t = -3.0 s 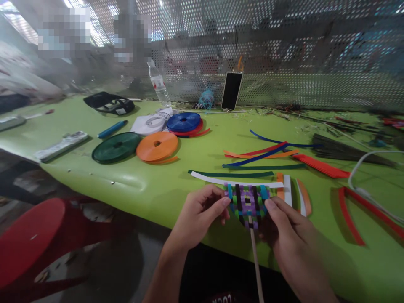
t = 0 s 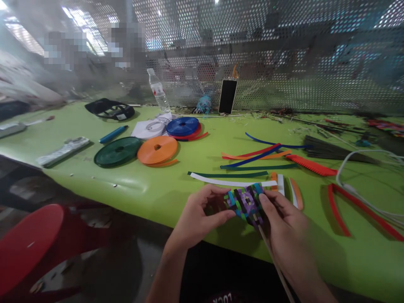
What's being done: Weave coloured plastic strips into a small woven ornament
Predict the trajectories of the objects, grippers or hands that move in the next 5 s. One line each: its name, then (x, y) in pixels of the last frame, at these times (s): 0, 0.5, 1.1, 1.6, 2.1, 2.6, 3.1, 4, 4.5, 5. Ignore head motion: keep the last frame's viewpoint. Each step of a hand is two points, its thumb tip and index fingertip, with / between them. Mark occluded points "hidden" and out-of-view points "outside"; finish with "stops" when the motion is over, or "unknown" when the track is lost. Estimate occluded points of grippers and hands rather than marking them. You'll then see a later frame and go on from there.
multicoloured woven ornament on a stick: (248, 205) (249, 205) (238, 194) (239, 193) (240, 192) (242, 195) (242, 195) (305, 184) (334, 179) (311, 171)
left hand: (236, 212)/(230, 195) (236, 211)/(229, 199) (222, 195)/(218, 183) (225, 195)/(220, 182) (224, 192)/(221, 182) (225, 196)/(222, 186) (225, 196)/(222, 186) (213, 197)/(227, 197) (204, 209)/(212, 219) (217, 212)/(227, 222)
right hand: (259, 193)/(254, 193) (260, 192)/(256, 193) (264, 252)/(263, 222) (270, 249)/(260, 233) (270, 250)/(260, 235) (271, 252)/(262, 239) (273, 252)/(262, 238) unknown

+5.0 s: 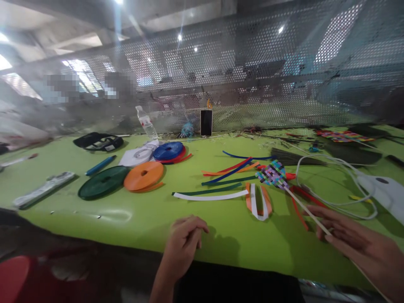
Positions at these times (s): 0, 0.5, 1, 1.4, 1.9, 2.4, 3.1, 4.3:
multicoloured woven ornament on a stick: (274, 176) (269, 178) (265, 181) (265, 183) (264, 184) (216, 216) (218, 214) (223, 218)
left hand: (197, 226)/(208, 235) (200, 219)/(210, 217) (205, 218)/(214, 217) (205, 217)/(213, 217) (205, 218)/(214, 217) (207, 216)/(204, 213) (204, 206)/(200, 215) (211, 213)/(211, 221)
right hand: (324, 229)/(310, 211) (324, 236)/(310, 215) (325, 242)/(311, 221) (327, 240)/(313, 223) (329, 243)/(315, 227) (284, 268)/(269, 250) (282, 264)/(267, 247) (276, 259)/(258, 241)

